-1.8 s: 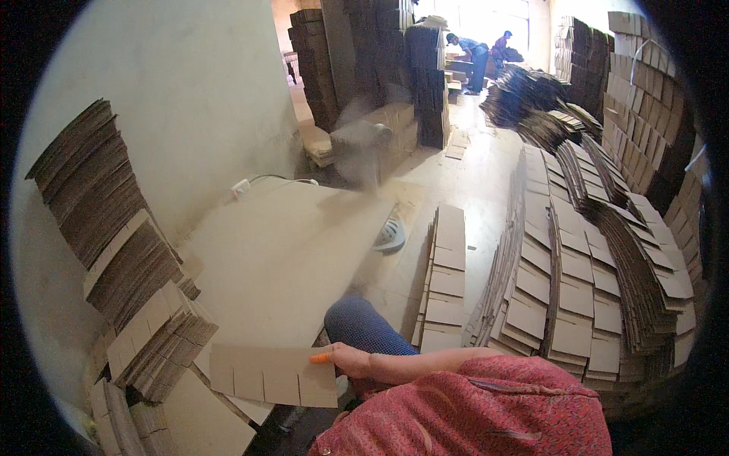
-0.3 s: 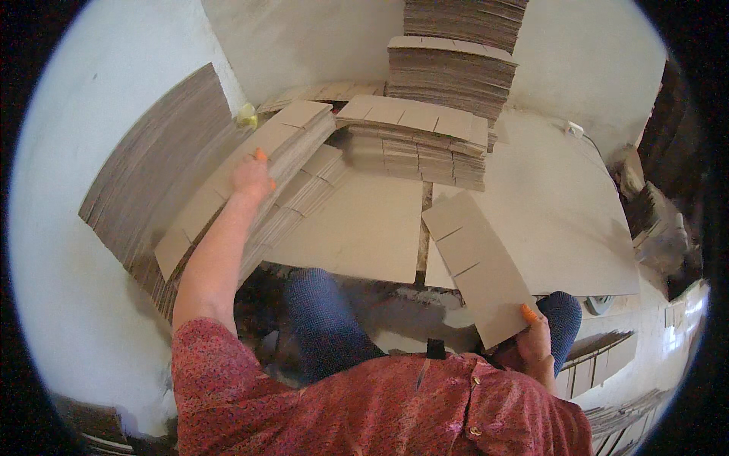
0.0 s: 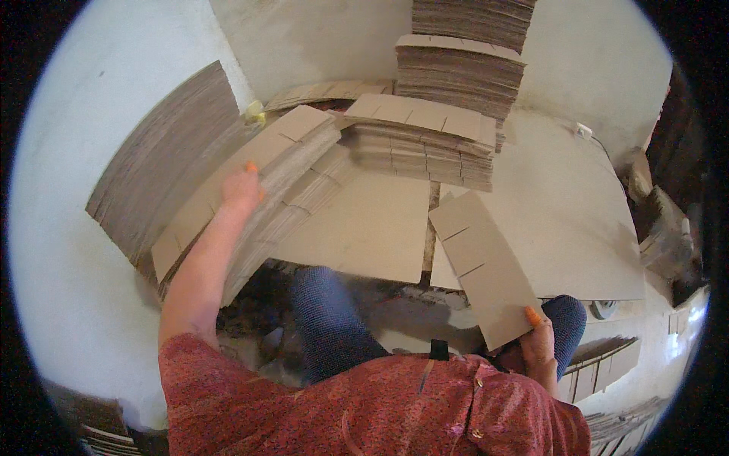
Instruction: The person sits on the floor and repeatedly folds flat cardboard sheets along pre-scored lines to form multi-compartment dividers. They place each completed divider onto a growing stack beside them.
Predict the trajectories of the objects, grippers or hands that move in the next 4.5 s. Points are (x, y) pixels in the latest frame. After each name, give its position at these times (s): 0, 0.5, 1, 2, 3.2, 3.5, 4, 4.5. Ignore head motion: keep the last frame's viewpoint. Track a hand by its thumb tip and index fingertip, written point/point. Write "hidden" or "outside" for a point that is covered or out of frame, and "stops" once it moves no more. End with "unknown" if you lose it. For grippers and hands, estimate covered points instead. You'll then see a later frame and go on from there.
slotted cardboard divider: (485, 269) (484, 267) (494, 257) (476, 222) (474, 210) (467, 236) (475, 234) (471, 227)
long slotted cardboard strip: (233, 185) (231, 185) (300, 253) (386, 321) (443, 320) (444, 325) (431, 332) (437, 329)
long slotted cardboard strip: hidden hidden hidden (372, 238) (341, 259) (416, 315) (430, 306) (440, 295)
long slotted cardboard strip: hidden hidden hidden hidden hidden (349, 243) (314, 240) (329, 239)
left hand: (260, 191)/(248, 171) (269, 166)/(263, 166) (359, 253)/(354, 250) (469, 274)/(461, 267) (384, 216)/(378, 216) (460, 268)/(453, 267) (360, 239)/(349, 232) (392, 216)/(380, 220)
right hand: (530, 308)/(522, 302) (527, 308)/(518, 305) (533, 308)/(525, 302) (523, 284)/(519, 277) (520, 265)/(519, 251) (513, 279)/(506, 260) (514, 276)/(509, 249) (521, 284)/(517, 252)

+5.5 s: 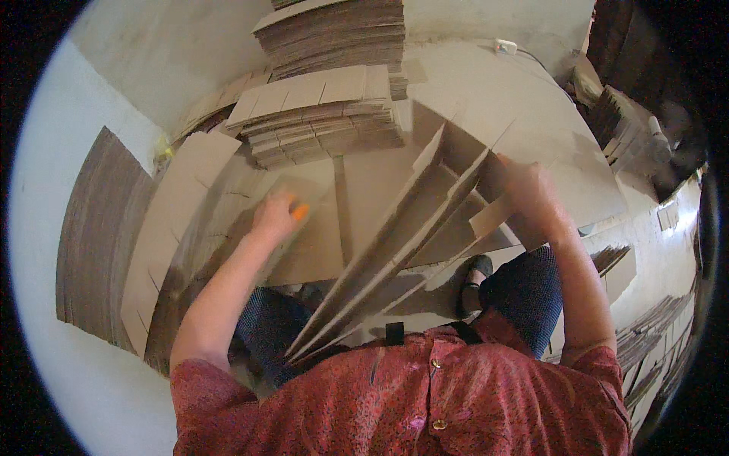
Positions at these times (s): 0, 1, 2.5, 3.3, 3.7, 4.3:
slotted cardboard divider: (439, 205) (440, 226) (440, 226) (440, 226) (496, 181) (483, 194)
long slotted cardboard strip: (421, 279) (415, 262) (415, 262) (415, 262) (436, 259) (446, 272)
long slotted cardboard strip: (404, 251) (419, 243) (419, 243) hidden hidden (414, 233)
long slotted cardboard strip: (370, 239) (436, 213) (436, 213) (436, 213) (436, 213) (446, 193)
short slotted cardboard strip: (302, 92) (443, 132) (503, 143) (486, 166) (489, 169) (495, 177)
left hand: (305, 213)/(293, 198) (457, 202)/(476, 176) (356, 203)/(359, 192) (451, 211)/(445, 190) (490, 229)/(480, 214) (451, 197)/(438, 191)
right hand: (512, 177)/(497, 157) (523, 136)/(503, 133) (569, 198)/(565, 189) (540, 223)/(540, 217) (537, 231)/(536, 224) (541, 240)/(541, 234)

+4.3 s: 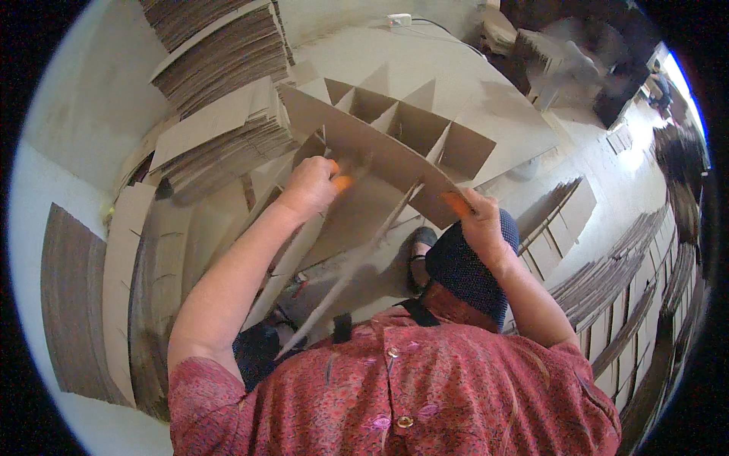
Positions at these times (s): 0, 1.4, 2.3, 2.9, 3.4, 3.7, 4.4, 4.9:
slotted cardboard divider: (370, 171) (336, 181) (312, 176) (312, 176) (313, 184) (325, 181) (339, 168) (319, 172)
long slotted cardboard strip: (362, 256) (362, 249) (317, 242) (317, 242) hidden hidden hidden hidden
long slotted cardboard strip: (313, 228) (303, 231) (265, 224) (265, 224) hidden hidden hidden hidden
long slotted cardboard strip: (279, 188) (238, 216) (207, 233) (207, 233) hidden hidden hidden hidden
short slotted cardboard strip: (374, 152) (351, 156) (336, 137) (336, 137) (336, 137) (336, 137) (336, 137) hidden
short slotted cardboard strip: (211, 122) (211, 122) (238, 112) (301, 149) (305, 177) (311, 175) (314, 168) (295, 170)
left hand: (344, 184)/(332, 181) (256, 149)/(248, 140) (258, 149)/(258, 128) (221, 145)/(218, 137) (243, 178)/(234, 173) (285, 213)/(281, 208) (324, 240)/(316, 238) (238, 205)/(225, 190)
right hand: (451, 198)/(449, 192) (440, 177)/(421, 153) (364, 133)/(354, 130) (410, 179)/(404, 167) (397, 194)/(386, 158) (421, 198)/(393, 169) (408, 192)/(389, 166) (353, 180)/(336, 136)

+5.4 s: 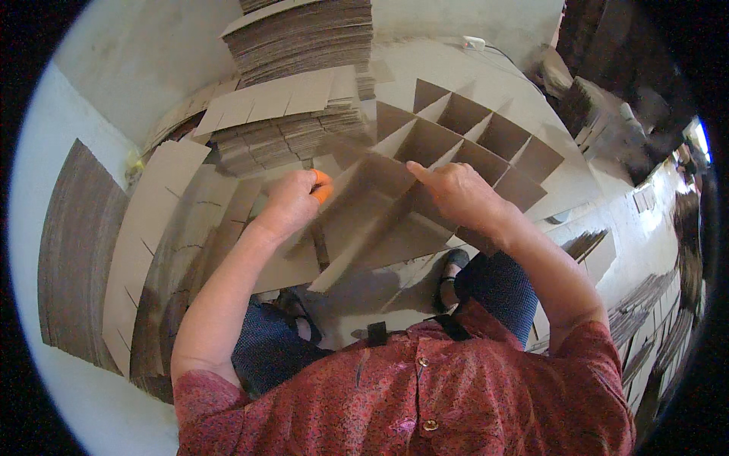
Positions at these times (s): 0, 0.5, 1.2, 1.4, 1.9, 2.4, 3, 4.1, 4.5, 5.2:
slotted cardboard divider: (427, 171) (421, 163) (387, 210) (387, 210) (408, 200) (385, 210) (409, 184) hidden (655, 301) (630, 378)
short slotted cardboard strip: (404, 182) (426, 157) hidden hidden hidden hidden hidden hidden hidden hidden
short slotted cardboard strip: (276, 98) (275, 99) (397, 133) (385, 183) (383, 192) (354, 212) (376, 203) hidden hidden hidden
left hand: (329, 191)/(329, 184) (307, 116)/(302, 102) (308, 245)/(304, 224) (304, 252)/(304, 239) (303, 247)/(303, 236) (300, 244)/(297, 230) (289, 229)/(279, 213) (391, 289)/(396, 279) (380, 304)/(379, 296) (373, 307)/(370, 304)
right hand: (443, 197)/(416, 170) (448, 164)/(431, 140) (511, 189)/(507, 169) (490, 223)/(485, 210) (470, 229)/(465, 221) (411, 236)/(421, 188) (506, 183)/(523, 167) (609, 288)/(635, 259) (579, 298)/(594, 289) (532, 285)/(545, 281)

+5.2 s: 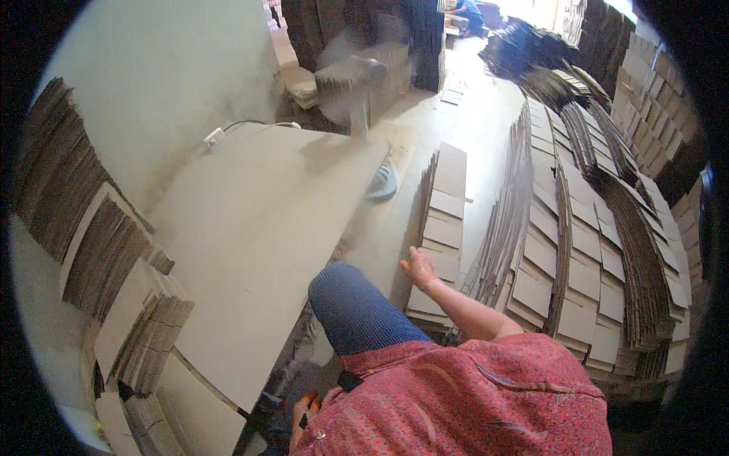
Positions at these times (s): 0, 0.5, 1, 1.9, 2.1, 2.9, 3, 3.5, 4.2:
left hand: (318, 396)/(315, 395) (320, 390)/(317, 388) (320, 391)/(319, 388) (319, 392)/(317, 388) (320, 391)/(318, 387) (318, 381)/(316, 376) (317, 384)/(315, 379) (322, 378)/(320, 373) (322, 375)/(321, 368)
right hand: (403, 265)/(412, 249) outside unknown

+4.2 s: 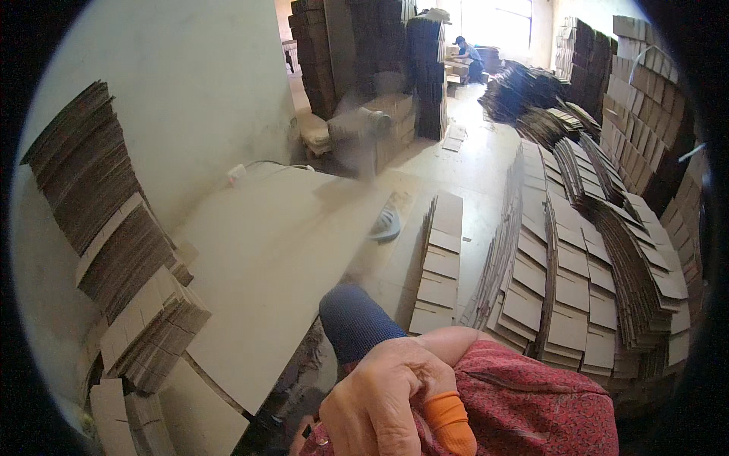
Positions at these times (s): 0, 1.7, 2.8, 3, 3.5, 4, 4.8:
long slotted cardboard strip: hidden hidden hidden hidden hidden outside (187, 434)
short slotted cardboard strip: (138, 316) (133, 316) (271, 367) (271, 368) (271, 367) (271, 347) (271, 352)
left hand: (326, 390)/(325, 385) (152, 303)/(149, 304) (315, 395)/(311, 382) (316, 395)/(311, 380) (316, 398)/(313, 381) (263, 406)/(245, 395) (198, 428)/(198, 431)
right hand: (469, 434)/outside (328, 307)/(310, 313) (310, 356)/(303, 358) (309, 359)/(302, 359) (312, 357)/(305, 359) (336, 335)/(328, 335) (333, 349)/(325, 348)

